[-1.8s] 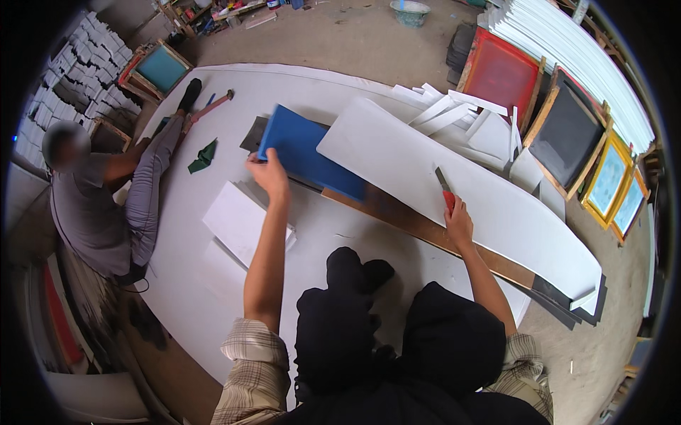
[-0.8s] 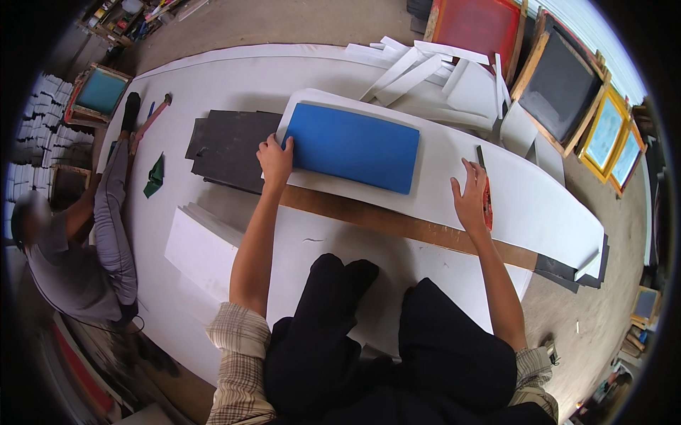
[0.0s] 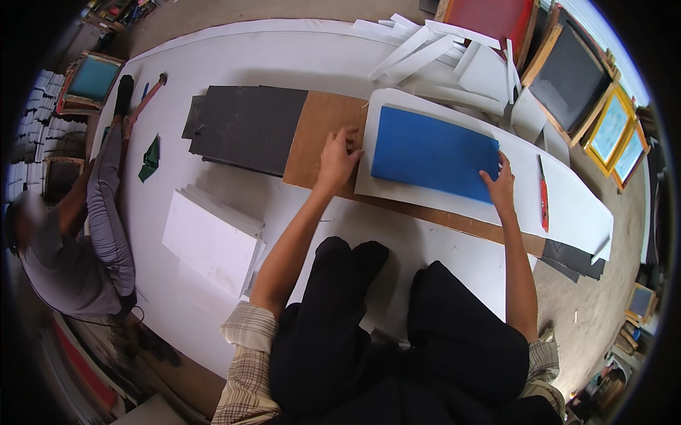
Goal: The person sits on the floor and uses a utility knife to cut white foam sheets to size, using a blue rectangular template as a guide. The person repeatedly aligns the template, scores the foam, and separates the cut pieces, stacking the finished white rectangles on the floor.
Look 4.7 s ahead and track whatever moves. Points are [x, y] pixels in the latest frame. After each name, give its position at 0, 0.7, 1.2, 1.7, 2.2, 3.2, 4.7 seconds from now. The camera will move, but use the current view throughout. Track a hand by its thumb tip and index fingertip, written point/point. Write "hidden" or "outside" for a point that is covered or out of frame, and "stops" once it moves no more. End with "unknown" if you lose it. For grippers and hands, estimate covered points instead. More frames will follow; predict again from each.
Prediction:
blue rectangular template: [437, 154] [428, 165] stops
left hand: [361, 148]/[356, 133] [364, 167]/[362, 149] [362, 170]/[360, 152] [359, 167]/[358, 150] [351, 168]/[351, 152] [357, 167]/[356, 152] [358, 169]/[358, 151]
right hand: [481, 172]/[499, 151] [475, 182]/[492, 153] [474, 186]/[490, 159] [486, 181]/[498, 162] [485, 183]/[495, 168] stops

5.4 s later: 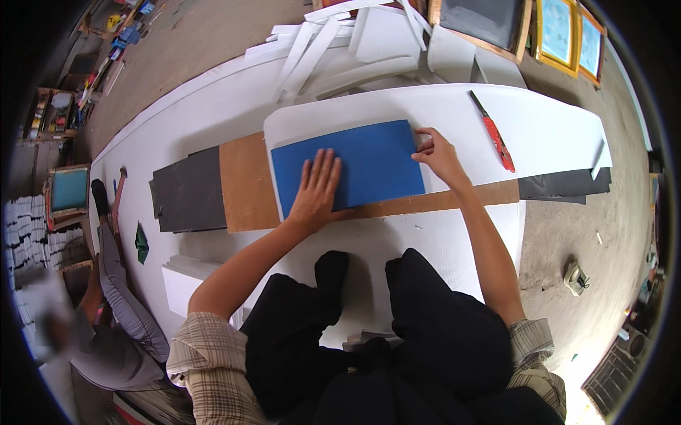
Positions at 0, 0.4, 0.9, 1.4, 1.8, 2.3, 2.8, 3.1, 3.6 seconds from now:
red utility knife: [493, 132] [493, 132] [484, 130] [447, 156] [438, 166] [456, 197] [464, 198] [467, 206] [479, 164]
left hand: [352, 208]/[339, 160] [416, 197]/[406, 146] [411, 195]/[406, 147] [409, 163]/[402, 146] [431, 142]/[427, 133] [448, 160]/[447, 154] [453, 144]/[451, 134] [461, 148]/[455, 135] [384, 155]/[367, 135]
right hand: [415, 156]/[419, 132] [414, 158]/[417, 136] [485, 150]/[496, 133] [460, 165]/[444, 146] [462, 174]/[449, 152] [463, 185]/[440, 192] [462, 218]/[475, 140] [464, 221]/[472, 147] [468, 142]/[465, 132]

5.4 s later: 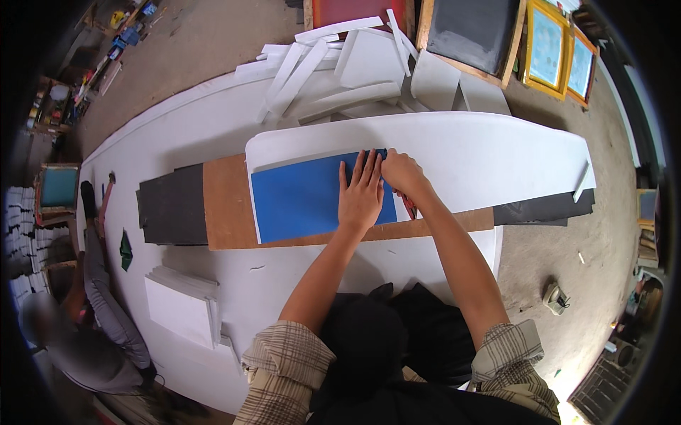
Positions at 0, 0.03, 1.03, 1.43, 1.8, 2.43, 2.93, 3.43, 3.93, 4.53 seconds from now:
blue rectangular template: [322, 195] [322, 195] [323, 195] [324, 194] [323, 195] [321, 195] [323, 196] [319, 195] [324, 192] [323, 152]
red utility knife: [404, 195] [404, 195] [402, 247] [408, 253] [404, 182] [402, 209] [404, 237] [407, 250] [401, 241] [412, 146]
right hand: [387, 165]/[392, 167] [386, 165]/[390, 166] [396, 241]/[401, 233] [400, 244]/[406, 236] [395, 167]/[401, 163] [386, 187]/[391, 184] [397, 232]/[400, 227] [403, 240]/[408, 237] [405, 218]/[404, 216] [398, 117]/[398, 120]

